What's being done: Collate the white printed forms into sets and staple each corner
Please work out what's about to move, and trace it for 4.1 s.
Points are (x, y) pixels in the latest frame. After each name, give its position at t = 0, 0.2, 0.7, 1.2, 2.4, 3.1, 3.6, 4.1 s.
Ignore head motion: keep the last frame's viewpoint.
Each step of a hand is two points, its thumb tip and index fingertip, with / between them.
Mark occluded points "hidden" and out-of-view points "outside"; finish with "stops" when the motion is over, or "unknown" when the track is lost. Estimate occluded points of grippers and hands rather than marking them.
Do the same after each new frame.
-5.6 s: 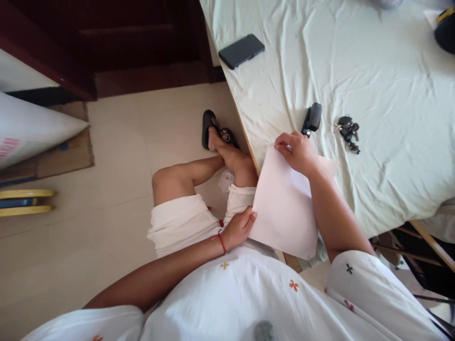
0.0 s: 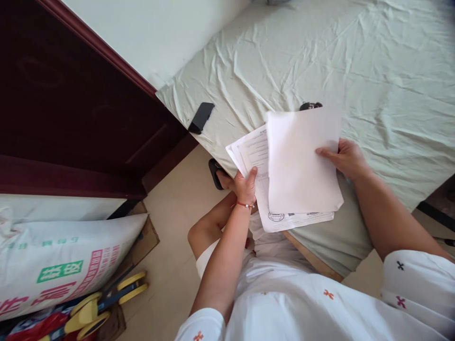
stack of white printed forms: (274, 177) (275, 178) (277, 177) (276, 175) (278, 178) (277, 177) (283, 173) (283, 175)
blank white paper sheet: (303, 162) (302, 165) (306, 169) (332, 129) (307, 163) (329, 139) (347, 131) (370, 120)
right hand: (317, 150)/(319, 146) (313, 155)/(315, 152) (317, 152)/(321, 152) (339, 139)/(352, 132) (317, 153)/(322, 150) (337, 141)/(348, 133) unknown

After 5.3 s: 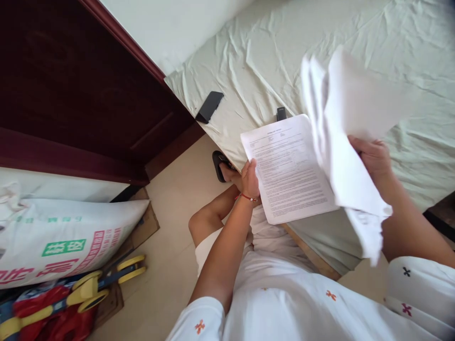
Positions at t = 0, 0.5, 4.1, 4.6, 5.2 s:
blank white paper sheet: (357, 133) (308, 158) (308, 164) stops
right hand: (346, 139)/(351, 137) (323, 152)/(326, 146) (322, 153)/(323, 148) (321, 154)/(322, 151) (320, 153)/(322, 152)

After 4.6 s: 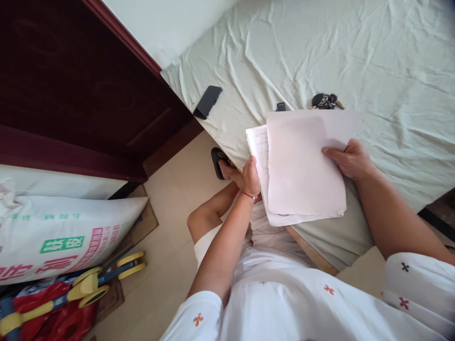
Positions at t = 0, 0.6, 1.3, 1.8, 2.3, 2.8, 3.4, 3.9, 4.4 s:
blank white paper sheet: (307, 162) (308, 162) (307, 160) (307, 158) (353, 150) (357, 146) (361, 144) (354, 143) (313, 163)
left hand: (250, 156)/(257, 154) (260, 156)/(265, 157) (260, 157)/(266, 159) (256, 157)/(259, 157) (258, 157)/(260, 157) (256, 155)/(261, 156) (255, 156)/(257, 156) (256, 156)/(261, 157) (258, 155)/(264, 158)
right hand: (322, 150)/(322, 148) (321, 150)/(323, 149) (321, 149)/(323, 147) (326, 147)/(326, 146) (358, 127)/(356, 129) (357, 126)/(358, 136) (356, 124)/(359, 136) (357, 127)/(360, 136) (329, 145)/(331, 143)

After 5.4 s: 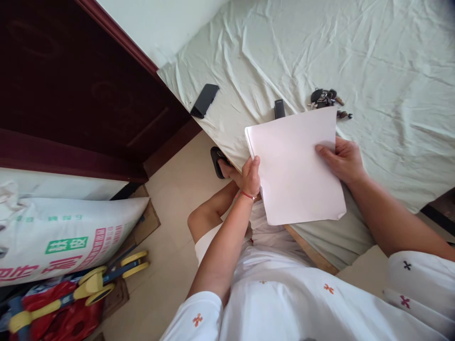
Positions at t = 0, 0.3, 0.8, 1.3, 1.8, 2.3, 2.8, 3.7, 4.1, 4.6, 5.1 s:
stack of white printed forms: (296, 170) (295, 170) (294, 170) (291, 171) (291, 172) (293, 172) (294, 176) (302, 182) (302, 183) (302, 188) (306, 194)
blank white paper sheet: (298, 168) (297, 167) (295, 169) (292, 170) (292, 171) (294, 171) (295, 175) (303, 182) (303, 182) (302, 187) (307, 193)
left hand: (257, 156)/(264, 156) (259, 157)/(265, 155) (257, 156)/(264, 157) (258, 158)/(265, 161) (258, 160)/(268, 160) (259, 158)/(266, 157) (262, 160)/(269, 160) (269, 151)/(272, 164) (267, 154)/(271, 166) (263, 148)/(264, 139) (267, 145)/(273, 149)
right hand: (315, 150)/(317, 147) (314, 150)/(315, 148) (335, 135)/(341, 118) (276, 129)/(258, 118) (261, 131)/(255, 133) (261, 136)/(250, 133) (266, 133)/(262, 137) (281, 135)/(273, 132) (277, 140)/(266, 137) (273, 142)/(278, 152) (285, 145)/(285, 152)

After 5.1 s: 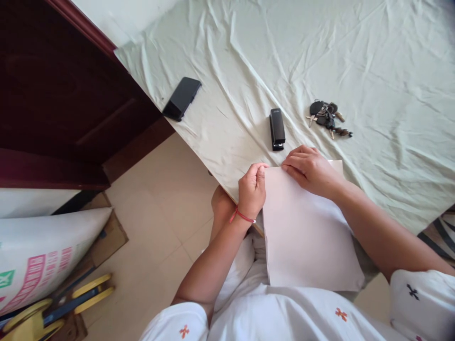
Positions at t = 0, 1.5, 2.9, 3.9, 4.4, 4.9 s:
stack of white printed forms: (309, 227) (313, 197) (295, 164) (273, 158) stops
blank white paper sheet: (310, 226) (314, 196) (297, 163) (351, 154) hidden hidden
left hand: (263, 166)/(269, 168) (261, 148)/(275, 135) (269, 158)/(269, 157) (243, 151)/(244, 153) (233, 156)/(235, 154) (246, 155)/(240, 143)
right hand: (284, 166)/(283, 172) (293, 139)/(291, 144) (332, 134)/(329, 119) (349, 126)/(343, 136) unknown

